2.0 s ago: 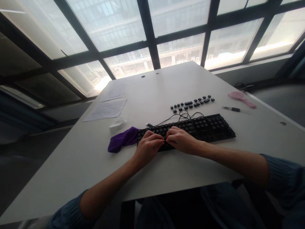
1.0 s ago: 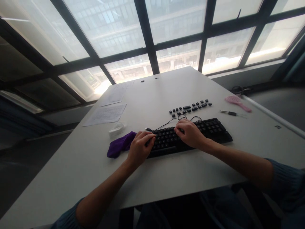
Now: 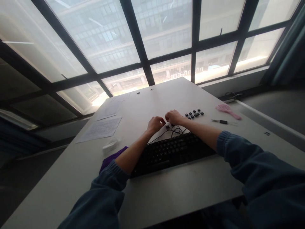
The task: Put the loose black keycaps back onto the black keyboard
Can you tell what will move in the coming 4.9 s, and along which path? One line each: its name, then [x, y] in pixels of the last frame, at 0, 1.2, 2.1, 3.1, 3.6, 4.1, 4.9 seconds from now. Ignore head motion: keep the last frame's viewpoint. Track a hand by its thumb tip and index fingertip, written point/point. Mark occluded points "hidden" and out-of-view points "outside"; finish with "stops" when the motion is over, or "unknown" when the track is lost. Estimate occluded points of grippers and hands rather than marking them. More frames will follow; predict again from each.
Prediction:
small black keycap: [168, 121] [166, 157] hidden hidden hidden hidden hidden
left hand: [164, 123]/[165, 123] [165, 160]/[166, 161] [165, 161]/[167, 163] [164, 161]/[165, 163] [165, 161]/[165, 163] [165, 160]/[165, 163] [160, 142]/[161, 138]
right hand: [167, 119]/[167, 121] [168, 158]/[170, 162] [168, 159]/[171, 162] [169, 158]/[169, 161] [169, 159]/[171, 162] [168, 162]/[171, 163] [177, 128]/[175, 129]

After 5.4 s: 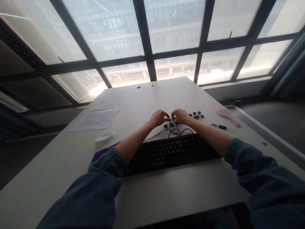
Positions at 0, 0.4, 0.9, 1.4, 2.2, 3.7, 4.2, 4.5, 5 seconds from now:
small black keycap: [173, 119] [174, 117] [173, 153] [171, 156] [171, 157] hidden hidden hidden hidden
left hand: [169, 120]/[169, 118] [169, 119]/[170, 118] [167, 157]/[168, 155] [169, 160]/[171, 160] [170, 160]/[171, 160] [170, 159]/[170, 160] [170, 161]/[171, 162] [170, 161]/[169, 162] [165, 143]/[167, 140]
right hand: [174, 118]/[172, 119] [174, 116]/[172, 117] [175, 152]/[175, 155] [173, 159]/[174, 162] [173, 158]/[174, 163] [176, 155]/[175, 158] [176, 155]/[175, 159] [175, 156]/[175, 159] [179, 136]/[176, 136]

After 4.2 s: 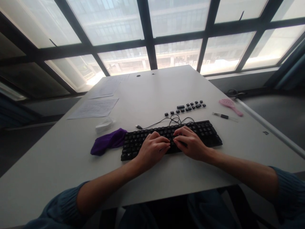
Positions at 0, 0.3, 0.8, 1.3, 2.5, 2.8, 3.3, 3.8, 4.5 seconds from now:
small black keycap: [172, 113] [172, 113] [172, 113] [172, 113] [172, 147] [173, 148] [172, 148] hidden hidden
left hand: [170, 147]/[170, 147] [169, 146]/[169, 148] [165, 130]/[167, 127] [166, 115]/[168, 115] [169, 150]/[170, 150] stops
right hand: [176, 141]/[175, 144] [175, 142]/[175, 145] [179, 123]/[176, 124] [172, 113]/[171, 113] [174, 149]/[174, 152] [175, 150]/[175, 154] [175, 149]/[175, 153] [175, 149]/[177, 154] [175, 149]/[178, 153]

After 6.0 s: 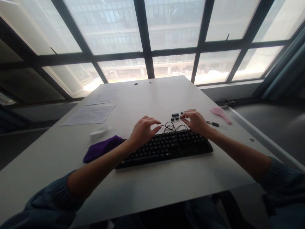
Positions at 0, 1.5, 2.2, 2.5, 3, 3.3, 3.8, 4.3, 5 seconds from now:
long black keycap: [175, 114] [173, 149] [172, 148] [173, 150] hidden hidden hidden hidden hidden
small black keycap: [177, 118] [177, 118] [177, 118] [177, 118] [177, 118] [177, 118] [176, 117] [177, 148] [176, 153]
left hand: [161, 127]/[162, 125] [170, 153]/[173, 151] [169, 152]/[172, 151] [169, 152]/[171, 152] [168, 138]/[170, 135] [172, 118]/[172, 116] [173, 118]/[174, 118] [173, 151]/[174, 151] [174, 154]/[175, 155]
right hand: [182, 120]/[180, 121] [177, 149]/[177, 153] [178, 149]/[176, 152] [177, 152]/[179, 154] [183, 134]/[181, 136] [180, 117]/[179, 118] [176, 117]/[175, 119] [179, 151]/[179, 153] [180, 155]/[177, 158]

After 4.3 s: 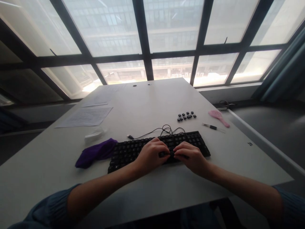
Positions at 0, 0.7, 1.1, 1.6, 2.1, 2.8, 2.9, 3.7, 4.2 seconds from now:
left hand: [169, 156]/[170, 155] [170, 159]/[171, 159] [169, 158]/[170, 159] [171, 160]/[171, 161] [171, 160]/[171, 162] [170, 156]/[171, 157] [171, 156]/[171, 157] [171, 160]/[169, 162] [171, 160]/[170, 163]

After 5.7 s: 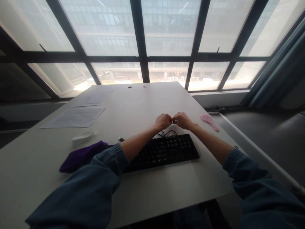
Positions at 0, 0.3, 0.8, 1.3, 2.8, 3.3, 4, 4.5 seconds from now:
wide black keycap: [172, 121] [173, 133] [173, 156] [173, 156] [175, 158] hidden hidden hidden
small black keycap: [173, 119] [173, 119] [173, 119] [173, 119] [173, 119] [173, 119] [173, 118] [173, 136]
small black keycap: [178, 121] [178, 121] [178, 121] [178, 121] [178, 121] [178, 121] [177, 119] [182, 139]
left hand: [171, 122]/[172, 123] [170, 136]/[171, 135] [171, 158]/[172, 156] [171, 157]/[172, 156] [174, 159]/[172, 163] [173, 149]/[173, 150] [174, 119]/[175, 119] [174, 137]/[174, 136]
right hand: [173, 121]/[174, 124] [177, 133]/[177, 134] [176, 157]/[176, 158] [177, 155]/[176, 157] [177, 158]/[179, 161] [180, 146]/[178, 146] [178, 121]/[177, 123] [183, 141]/[183, 142]

